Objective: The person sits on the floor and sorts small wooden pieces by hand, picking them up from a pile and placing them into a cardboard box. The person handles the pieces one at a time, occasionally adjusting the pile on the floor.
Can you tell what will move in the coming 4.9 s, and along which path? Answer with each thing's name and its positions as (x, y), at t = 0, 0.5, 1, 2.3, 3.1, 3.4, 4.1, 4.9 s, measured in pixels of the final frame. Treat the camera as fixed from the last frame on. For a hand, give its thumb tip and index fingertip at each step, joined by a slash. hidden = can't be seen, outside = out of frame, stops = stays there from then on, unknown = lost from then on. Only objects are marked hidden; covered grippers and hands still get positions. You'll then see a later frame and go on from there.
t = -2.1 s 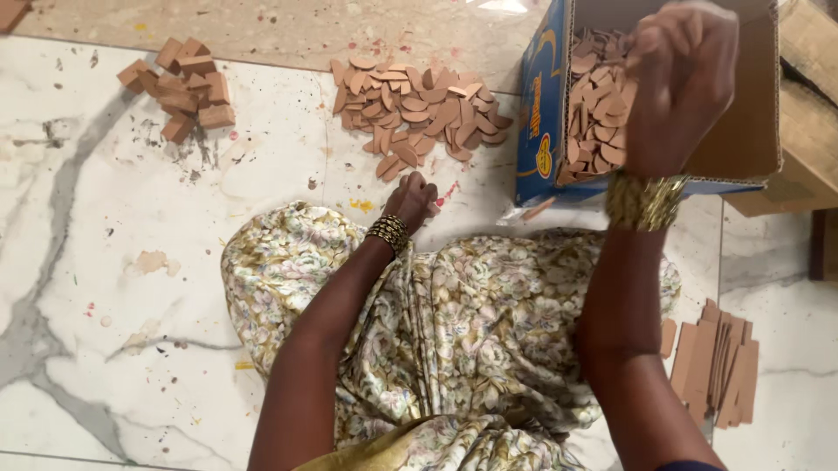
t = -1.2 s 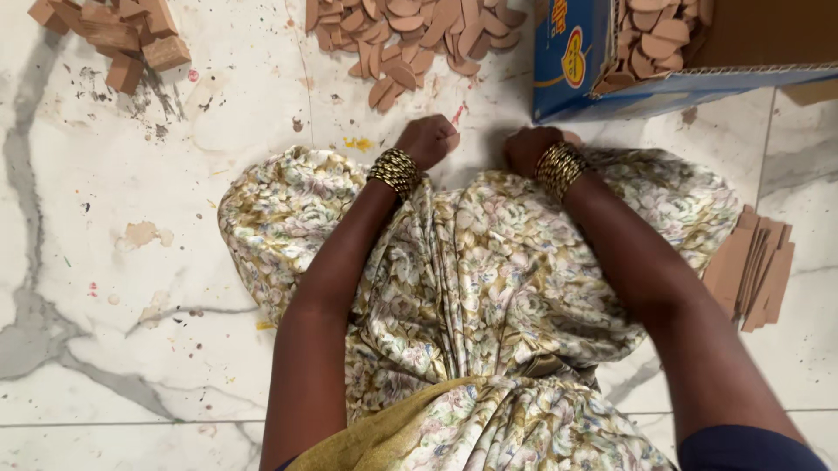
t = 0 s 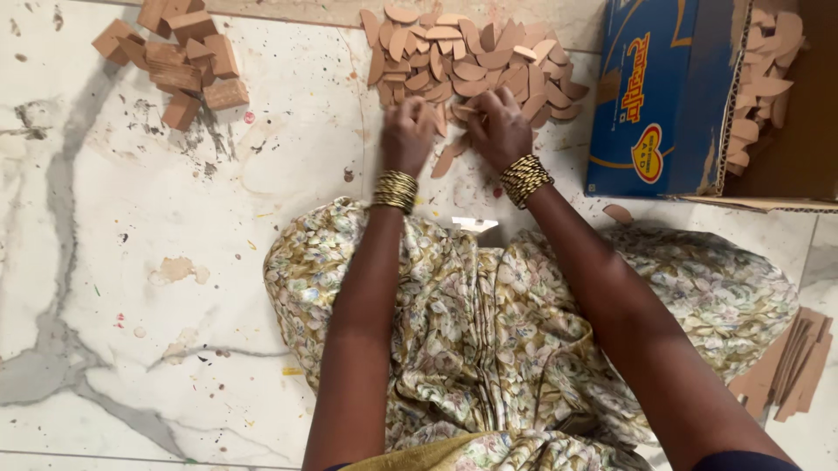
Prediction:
pile of half-round wooden pieces: (465, 68) (465, 68) (465, 68) (457, 65) (455, 71) (456, 68) (449, 94) (449, 94)
left hand: (426, 103)/(423, 96) (451, 89)/(455, 69) unknown
right hand: (460, 105)/(470, 100) (450, 117)/(456, 93) outside (496, 87)/(495, 48) (546, 23)/(540, 8) (517, 113)/(511, 87) (535, 118)/(522, 102) (553, 108)/(541, 98)

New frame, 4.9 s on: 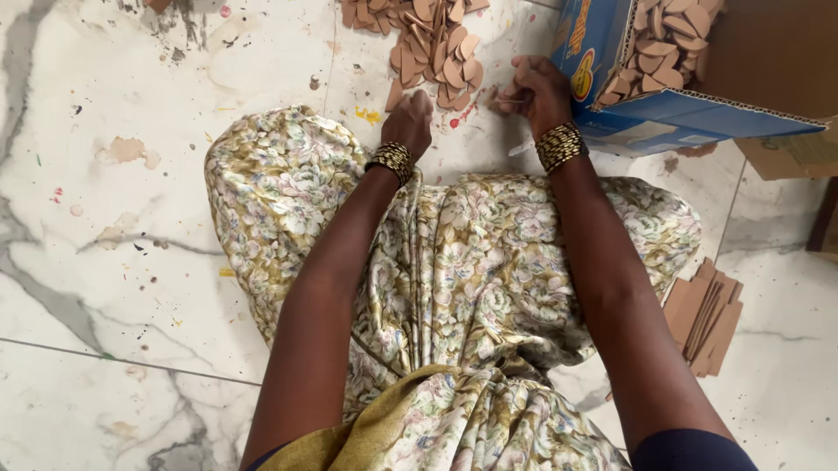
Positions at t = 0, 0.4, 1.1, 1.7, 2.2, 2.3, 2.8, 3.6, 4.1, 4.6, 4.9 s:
handful of half-round wooden pieces: (511, 99) (498, 111) (471, 105) (490, 118) hidden hidden hidden (488, 139) (459, 72) hidden hidden
left hand: (431, 108)/(428, 98) (453, 93)/(448, 93) (453, 79)/(449, 82) (458, 99)/(453, 99) (461, 115)/(467, 117) (463, 107)/(465, 112) (445, 98)/(440, 99) (445, 101)/(437, 101) (462, 57)/(462, 44) unknown
right hand: (515, 57)/(505, 48) (481, 88)/(493, 92) (462, 94)/(467, 86) (478, 87)/(481, 94) (491, 150)/(484, 145) (522, 156)/(521, 155) (510, 162)/(528, 160) (477, 116)/(468, 114) (448, 100)/(452, 73) outside outside

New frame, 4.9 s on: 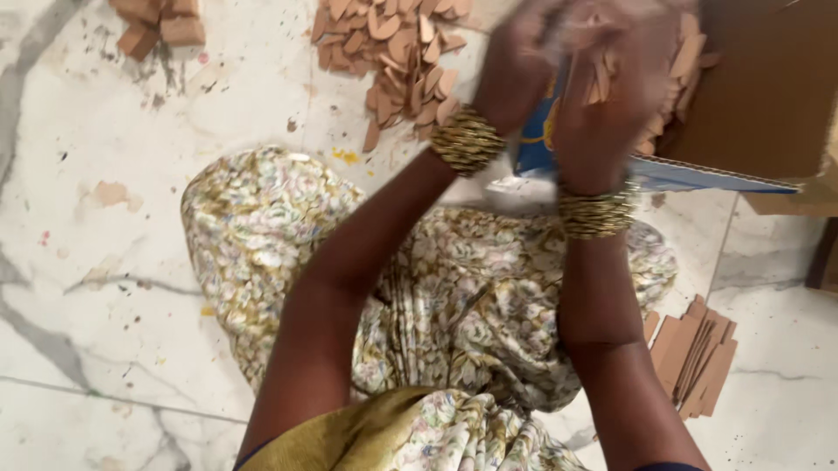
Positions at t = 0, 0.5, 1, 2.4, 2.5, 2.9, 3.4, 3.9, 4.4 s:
handful of half-round wooden pieces: hidden hidden (426, 135) (429, 147) (430, 141) (417, 140) (416, 145) (410, 143) (401, 133)
left hand: (574, 15)/outside (392, 115)/(395, 106) (418, 120)/(431, 121) (435, 151)/(424, 138) (436, 147)/(424, 140) (409, 115)/(424, 118) (410, 122)/(429, 128) (400, 104)/(429, 117) (392, 98)/(418, 109)
right hand: (583, 45)/(600, 18) (452, 138)/(442, 117) (460, 111)/(455, 100) (439, 151)/(453, 142) (452, 138)/(463, 135) (458, 116)/(456, 101) (459, 148)/(469, 132) (457, 124)/(452, 87) (472, 93)/(479, 94)

